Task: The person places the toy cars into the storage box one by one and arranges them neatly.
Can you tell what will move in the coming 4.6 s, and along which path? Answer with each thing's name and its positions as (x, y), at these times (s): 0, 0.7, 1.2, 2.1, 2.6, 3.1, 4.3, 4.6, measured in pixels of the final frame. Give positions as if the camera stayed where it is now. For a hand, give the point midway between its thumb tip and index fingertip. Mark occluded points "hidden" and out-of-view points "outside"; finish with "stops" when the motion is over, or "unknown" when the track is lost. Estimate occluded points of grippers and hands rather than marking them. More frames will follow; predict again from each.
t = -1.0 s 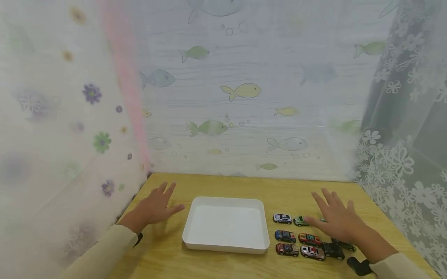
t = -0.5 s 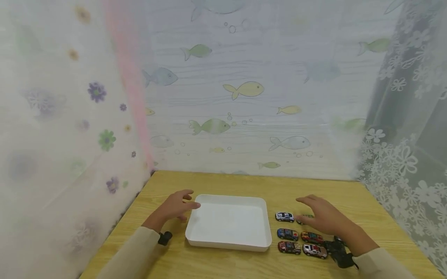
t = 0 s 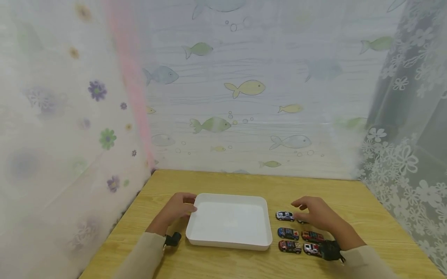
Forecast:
white and blue toy car: (285, 216) (284, 216) (282, 210) (258, 205) (242, 206) (228, 207) (213, 211) (212, 210)
right hand: (290, 210) (285, 217) (282, 212) (259, 207) (243, 208) (229, 210) (214, 213) (212, 213)

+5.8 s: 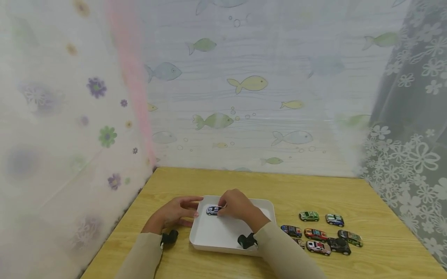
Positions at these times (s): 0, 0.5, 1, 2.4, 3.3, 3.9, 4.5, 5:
blue and orange toy car: (291, 230) (291, 230) (291, 230) (291, 230) (291, 229) (287, 221) (272, 215) (260, 211)
right hand: (216, 211) (227, 208) (250, 209) (292, 225) (290, 229) (286, 221) (272, 215) (260, 213)

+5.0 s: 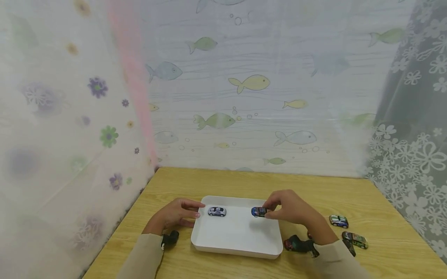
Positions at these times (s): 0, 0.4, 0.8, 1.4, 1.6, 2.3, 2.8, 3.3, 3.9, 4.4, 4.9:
blue and orange toy car: (261, 212) (249, 211) (242, 212) (227, 214) (223, 215) (216, 220) stops
right hand: (262, 213) (250, 213) (243, 213) (228, 216) (224, 216) (217, 221) (216, 223) (216, 223) (222, 219) (242, 216) (269, 220)

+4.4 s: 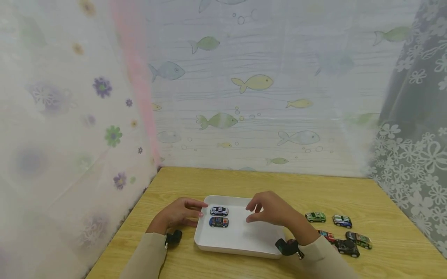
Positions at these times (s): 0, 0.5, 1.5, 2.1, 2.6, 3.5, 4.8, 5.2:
red and black toy car: (302, 245) (302, 245) (302, 245) (300, 245) (301, 244) (293, 228) (241, 216) (235, 213)
right hand: (245, 216) (272, 219) (298, 239) (300, 243) (300, 242) (291, 228) (242, 216) (234, 215)

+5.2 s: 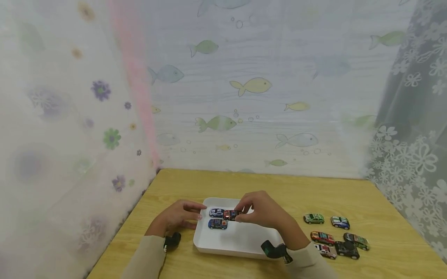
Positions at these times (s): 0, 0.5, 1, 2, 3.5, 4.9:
red and black toy car: (233, 215) (226, 217) (219, 224) (216, 232) (215, 238) (215, 238)
right hand: (233, 217) (226, 220) (219, 224) (215, 232) (216, 235) (284, 208)

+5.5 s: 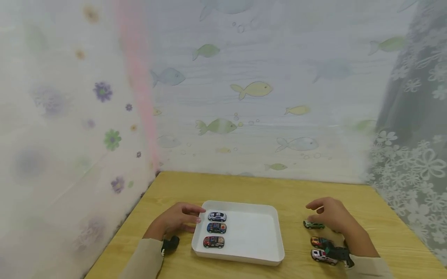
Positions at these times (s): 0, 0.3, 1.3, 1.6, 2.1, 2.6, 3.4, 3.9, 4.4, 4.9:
green and white toy car: (314, 224) (314, 224) (314, 223) (313, 223) (310, 222) (300, 217) (283, 210) (272, 208) (256, 207) (246, 212)
right hand: (304, 213) (307, 217) (311, 221) (312, 222) (308, 221) (298, 217) (281, 210) (269, 208) (254, 208) (244, 212)

